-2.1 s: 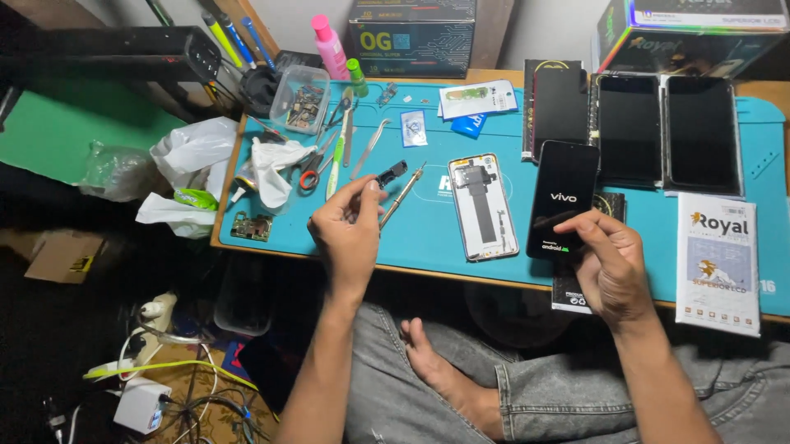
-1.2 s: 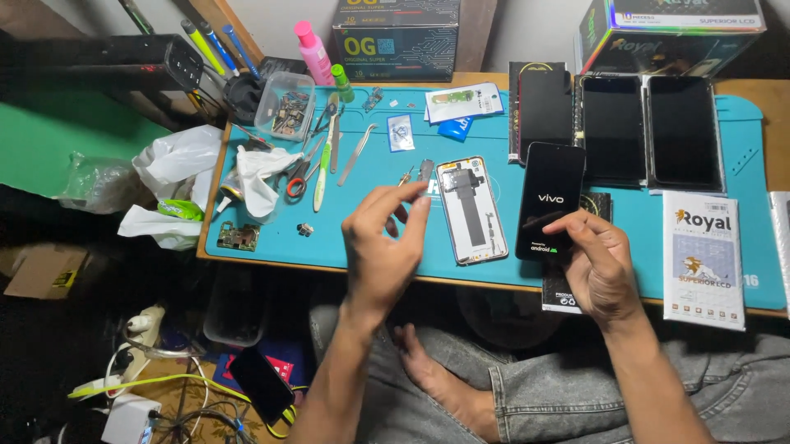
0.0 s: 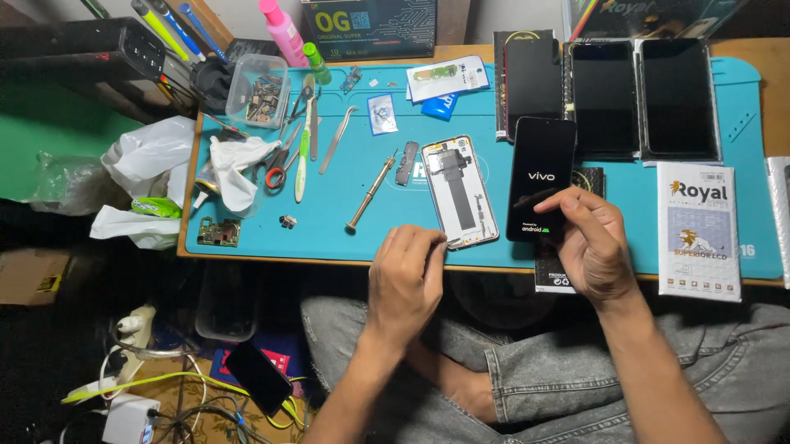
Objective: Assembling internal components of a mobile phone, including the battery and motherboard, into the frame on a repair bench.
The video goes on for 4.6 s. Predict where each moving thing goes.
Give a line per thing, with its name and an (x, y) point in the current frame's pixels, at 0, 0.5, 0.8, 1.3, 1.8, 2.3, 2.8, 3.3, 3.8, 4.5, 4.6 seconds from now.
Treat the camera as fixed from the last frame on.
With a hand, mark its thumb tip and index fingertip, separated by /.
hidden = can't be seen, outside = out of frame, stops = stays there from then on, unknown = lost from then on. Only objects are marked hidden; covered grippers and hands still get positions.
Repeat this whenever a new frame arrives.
left hand: (443, 242)/(446, 239) (444, 251)/(447, 242) (446, 252)/(444, 245) (449, 246)/(446, 240) (441, 234)/(442, 232) (400, 170)/(400, 164) (426, 198)/(428, 195) (430, 202)/(429, 202) (434, 197)/(428, 198) (425, 199)/(424, 196) (425, 200)/(426, 197)
right hand: (564, 201)/(538, 212) (564, 201)/(541, 211) (568, 203)/(547, 212) (568, 201)/(546, 211) (566, 199)/(542, 208) (567, 197)/(542, 206) (568, 193)/(594, 134) (571, 186)/(584, 139) (584, 175)/(582, 146) (601, 177)/(590, 137) (601, 180)/(591, 136)

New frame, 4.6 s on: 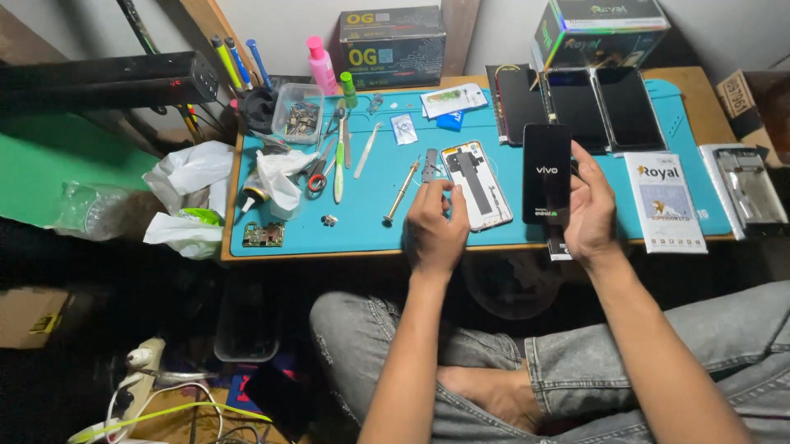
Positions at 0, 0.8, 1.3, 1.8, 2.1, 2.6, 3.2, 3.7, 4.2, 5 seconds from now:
left hand: (455, 189)/(454, 189) (487, 186)/(483, 177) (471, 185)/(475, 185) stops
right hand: (587, 166)/(572, 140) (581, 177)/(575, 141) (579, 178)/(579, 141) stops

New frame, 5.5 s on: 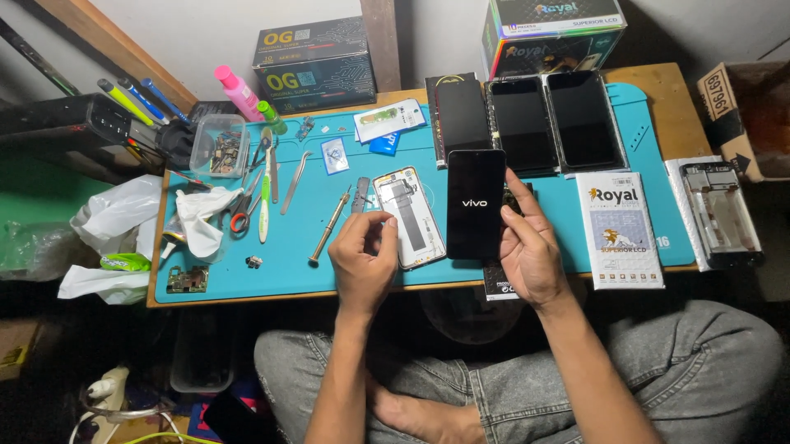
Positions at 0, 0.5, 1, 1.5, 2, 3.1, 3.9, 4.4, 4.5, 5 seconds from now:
black Vivo smartphone with open back: (475, 205) (472, 206) (471, 201) (481, 195) (479, 197) (481, 199) (529, 208) (501, 226) (499, 226) (509, 222)
small thin metal bracket: (430, 233) (430, 233) (430, 233) (430, 233) (430, 233) (426, 229) (426, 224) (447, 227) (451, 231) (456, 234)
left hand: (391, 220)/(394, 221) (466, 254)/(457, 211) (545, 239)/(491, 158) (414, 243)/(416, 231) (416, 246)/(413, 229) (420, 242)/(416, 214) (427, 232)/(421, 214) (444, 228)/(448, 224) (444, 233)/(452, 228) (442, 239)/(449, 231)
right hand: (511, 210)/(512, 169) (518, 206)/(503, 173) (553, 194)/(496, 171) (530, 199)/(509, 165) (514, 206)/(507, 165) (510, 203)/(503, 162) (556, 175)/(483, 173) (488, 218)/(469, 201) (473, 222)/(468, 206) (469, 228)/(473, 211)

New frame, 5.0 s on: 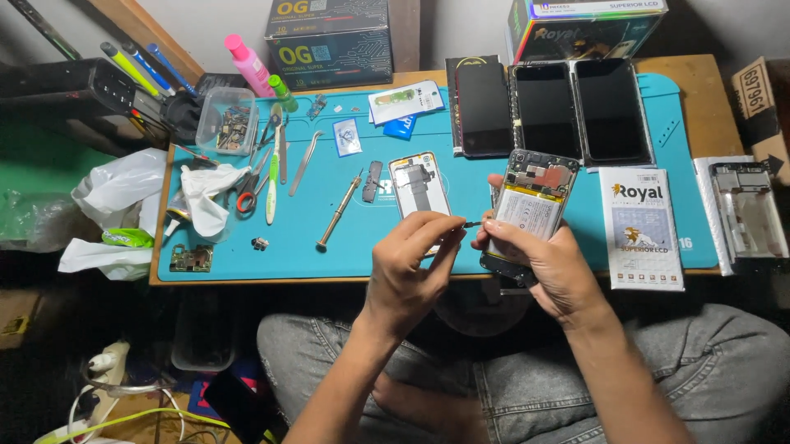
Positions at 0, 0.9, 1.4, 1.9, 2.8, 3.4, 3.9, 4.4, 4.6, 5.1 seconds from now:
black Vivo smartphone with open back: (528, 215) (491, 244) (491, 247) (495, 246) (496, 248) (487, 247) (494, 228) (501, 200) stops
gold precision screwdriver: (339, 211) (339, 211) (339, 211) (339, 211) (339, 211) (339, 211) (337, 206) (382, 229) (403, 239) (400, 246)
small thin metal bracket: (473, 224) (496, 217) (494, 219) (484, 223) (489, 221) hidden hidden hidden hidden hidden
left hand: (457, 230)/(466, 222) (486, 229)/(485, 211) (482, 227)/(480, 211) (473, 223)/(459, 194) (474, 223)/(463, 204) (466, 217)/(454, 200) (340, 214)/(331, 199) (385, 240)/(389, 228) (402, 247)/(407, 235) (399, 250)/(403, 239)
right hand: (486, 219)/(490, 202) (486, 244)/(488, 194) (487, 240)/(485, 197) (505, 218)/(488, 202) (509, 216)/(486, 201) (482, 244)/(480, 203) (490, 226)/(496, 187) (503, 202)/(523, 157) stops

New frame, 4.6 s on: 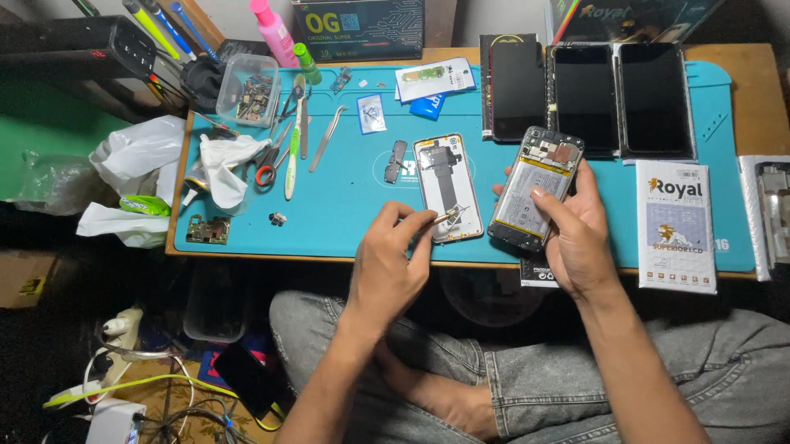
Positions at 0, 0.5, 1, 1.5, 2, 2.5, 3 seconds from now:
gold precision screwdriver: (432, 223) (429, 230) (429, 226) (436, 217) (409, 179) (403, 182) (390, 189)
left hand: (430, 231)/(436, 218) (426, 234)/(431, 223) (428, 234)/(434, 223) (435, 231)/(442, 225) (407, 199)/(409, 185) (416, 199)/(409, 207) (409, 203)/(397, 205)
right hand: (540, 190)/(564, 145) (544, 190)/(567, 144) (546, 190)/(568, 144) (544, 185)/(563, 138) (539, 186)/(548, 139) stops

